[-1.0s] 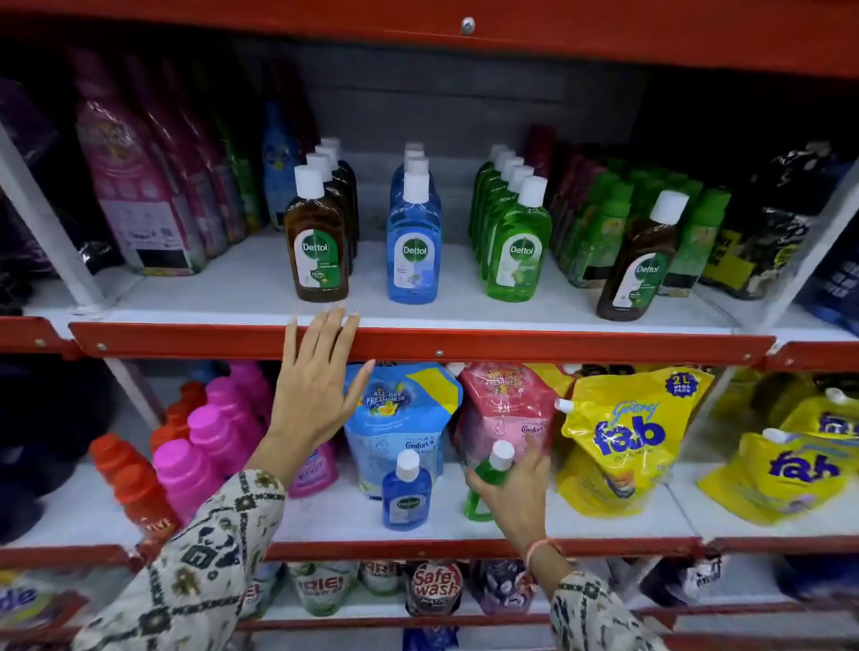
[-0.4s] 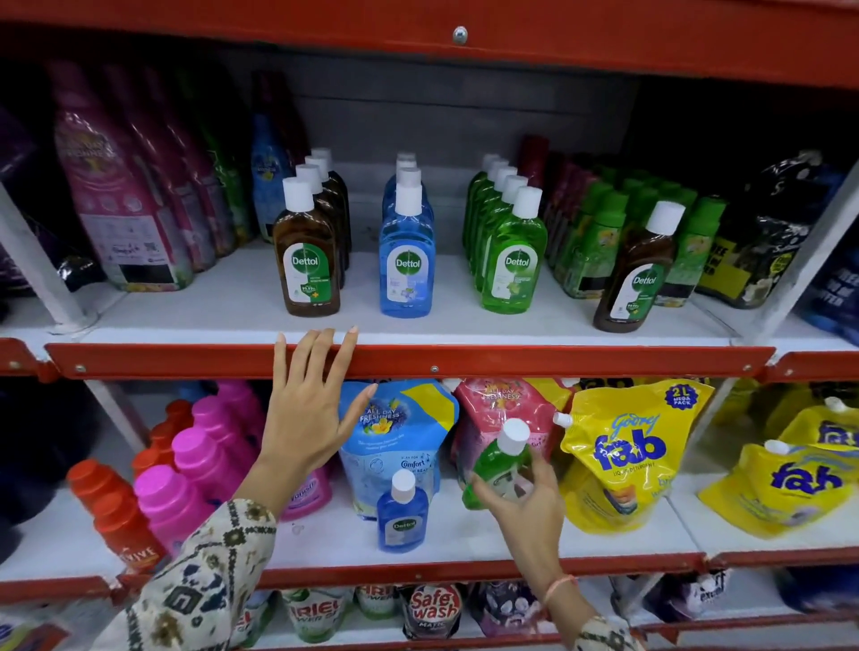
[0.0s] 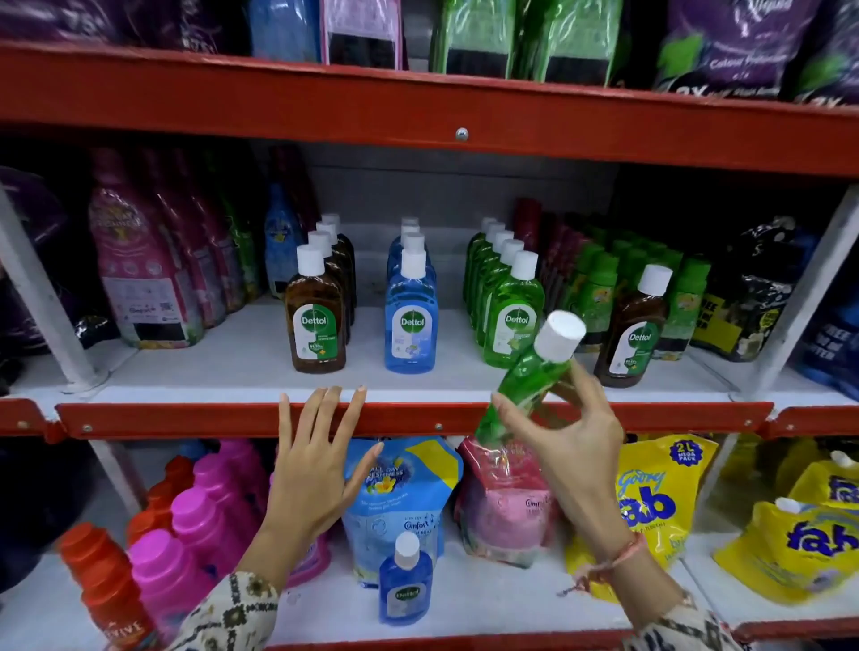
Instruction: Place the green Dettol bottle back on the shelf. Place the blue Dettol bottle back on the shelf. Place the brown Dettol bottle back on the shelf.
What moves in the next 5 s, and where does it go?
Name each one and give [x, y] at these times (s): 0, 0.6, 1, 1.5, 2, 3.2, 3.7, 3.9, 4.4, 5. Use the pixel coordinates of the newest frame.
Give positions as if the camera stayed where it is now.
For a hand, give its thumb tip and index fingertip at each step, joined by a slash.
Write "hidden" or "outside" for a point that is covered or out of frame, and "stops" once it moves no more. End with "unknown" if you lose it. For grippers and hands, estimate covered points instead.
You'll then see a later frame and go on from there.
green Dettol bottle: [528, 383] [523, 335] stops
blue Dettol bottle: [405, 581] [405, 581] [405, 581] [405, 581] [408, 571] [415, 339] stops
brown Dettol bottle: [634, 330] [634, 330] [634, 330] [634, 330] [634, 330] [634, 330] [634, 330] [634, 330] [631, 330] [608, 322]
left hand: [373, 443]/[356, 391] [371, 444]/[357, 394] [369, 445]/[355, 394] [355, 437]/[345, 386] [355, 439]/[345, 386] [350, 439]/[342, 386] [346, 434]/[342, 391] stops
right hand: [494, 403]/[541, 353] [501, 332]/[552, 316] [510, 340]/[564, 315] [382, 568]/[439, 521] [374, 581]/[423, 555] [390, 325]/[421, 327] [418, 356]/[460, 322] [516, 356]/[527, 349] [608, 340]/[671, 343] [571, 328]/[630, 323]

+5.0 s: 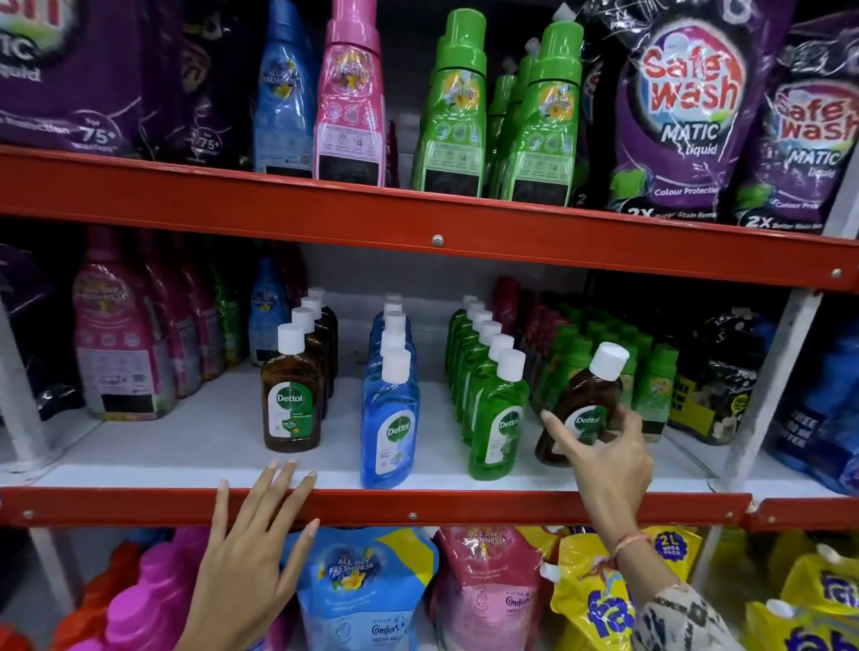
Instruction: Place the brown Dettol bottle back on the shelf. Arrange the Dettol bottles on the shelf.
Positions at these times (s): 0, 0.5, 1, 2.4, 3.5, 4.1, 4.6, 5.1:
brown Dettol bottle: [582, 408] [325, 387] [289, 416] [261, 420] [277, 419] stops
left hand: [313, 523]/[309, 476] [235, 514]/[230, 461] [231, 520]/[233, 463] [173, 415]/[243, 410] [339, 406]/[369, 414] [323, 434]/[360, 422] [463, 404]/[475, 418] [458, 395]/[482, 422]
right hand: [546, 413]/[605, 409] [274, 411]/[353, 367] [242, 426]/[316, 412] [297, 416]/[318, 473] [431, 409]/[415, 451] [478, 419]/[444, 442] [543, 403]/[524, 408] [553, 415]/[524, 425]

